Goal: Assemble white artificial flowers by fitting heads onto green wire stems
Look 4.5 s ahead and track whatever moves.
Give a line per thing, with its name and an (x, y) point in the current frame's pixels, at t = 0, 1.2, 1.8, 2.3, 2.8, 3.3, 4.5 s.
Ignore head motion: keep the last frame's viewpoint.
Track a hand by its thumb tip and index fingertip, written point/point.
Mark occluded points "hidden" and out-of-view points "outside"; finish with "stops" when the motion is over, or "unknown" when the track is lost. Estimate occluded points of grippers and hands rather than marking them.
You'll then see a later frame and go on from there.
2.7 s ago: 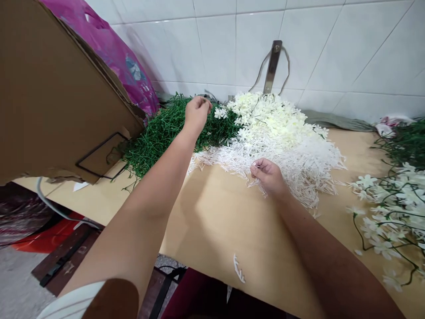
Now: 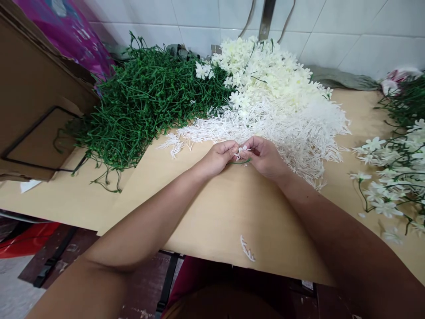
green wire stem: (242, 161) (238, 154) (222, 169) stops
white flower head: (242, 152) (248, 147) (235, 184) stops
left hand: (249, 148)/(234, 157) (244, 142)/(235, 155) (242, 155)/(238, 158) (237, 141)/(233, 151) (235, 143)/(233, 152) (237, 140)/(232, 149) (229, 130)/(220, 132)
right hand: (233, 155)/(243, 152) (247, 147)/(249, 148) (266, 134)/(270, 134) (243, 115)/(241, 114) (254, 112)/(253, 112) (248, 117)/(250, 116) (228, 130)/(231, 129)

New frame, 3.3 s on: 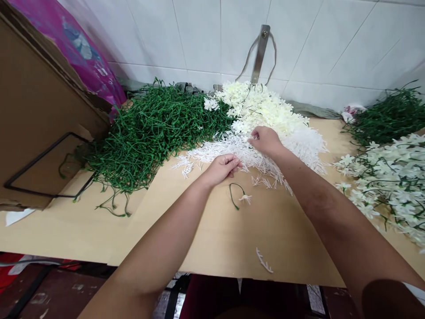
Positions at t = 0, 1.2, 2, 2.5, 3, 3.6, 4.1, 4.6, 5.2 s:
left hand: (245, 160)/(240, 167) (238, 152)/(229, 154) (238, 154)/(233, 155) (235, 156)/(231, 156) (233, 159)/(230, 159) (234, 157)/(231, 159) (237, 148)/(233, 158) (235, 152)/(228, 152) (233, 153)/(228, 153)
right hand: (249, 140)/(250, 139) (236, 152)/(239, 150) (239, 150)/(243, 149) (236, 153)/(239, 154) (239, 152)/(241, 153) (235, 154)/(240, 154) (235, 160)/(235, 158) (239, 169)/(235, 170) (244, 151)/(242, 153)

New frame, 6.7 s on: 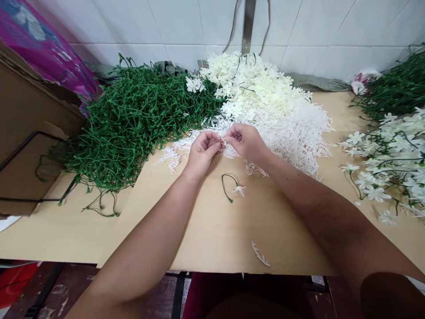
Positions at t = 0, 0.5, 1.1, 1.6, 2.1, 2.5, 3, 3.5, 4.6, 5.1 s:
green wire stem: (223, 176) (223, 176) (226, 179) (229, 181) (223, 161) (223, 147) (222, 147) (222, 146) (223, 154) (228, 153)
white flower head: (239, 190) (239, 190) (239, 190) (239, 190) (231, 135) (219, 150) (217, 152) (219, 154) (224, 165) (222, 152)
white flower head: (224, 140) (221, 141) (222, 140) (223, 137) (234, 130) (230, 140) (228, 143) (226, 145) (224, 151) (228, 146)
left hand: (226, 143)/(219, 140) (226, 141)/(219, 141) (223, 149)/(220, 151) (230, 195)/(233, 202) (233, 141)/(227, 138) (228, 145)/(219, 148) (228, 148)/(222, 149) (227, 141)/(219, 149) (224, 151)/(220, 154) (225, 151)/(225, 154)
right hand: (226, 138)/(227, 140) (222, 139)/(225, 140) (220, 142)/(226, 138) (219, 136)/(224, 135) (224, 130)/(234, 128) (225, 142)/(231, 138) (222, 144)/(231, 140) (220, 147)/(229, 142) (218, 159)/(228, 151) (226, 147)/(231, 145)

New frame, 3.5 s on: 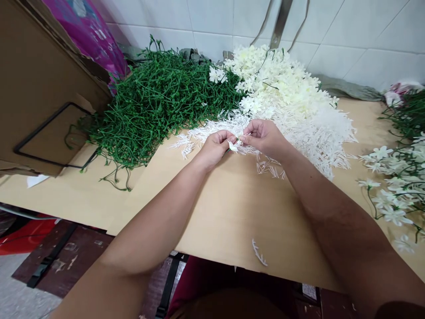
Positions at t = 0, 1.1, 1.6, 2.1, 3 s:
green wire stem: (236, 140) (235, 148) (240, 149) (238, 148) hidden
white flower head: (233, 147) (236, 159) (236, 146) (235, 151) hidden
left hand: (243, 136)/(233, 143) (236, 146)/(233, 148) (238, 146)/(238, 148) (236, 151)/(239, 152) (238, 132)/(238, 143)
right hand: (235, 141)/(244, 137) (231, 152)/(241, 146) (241, 141)/(246, 141) (231, 151)/(241, 145) outside

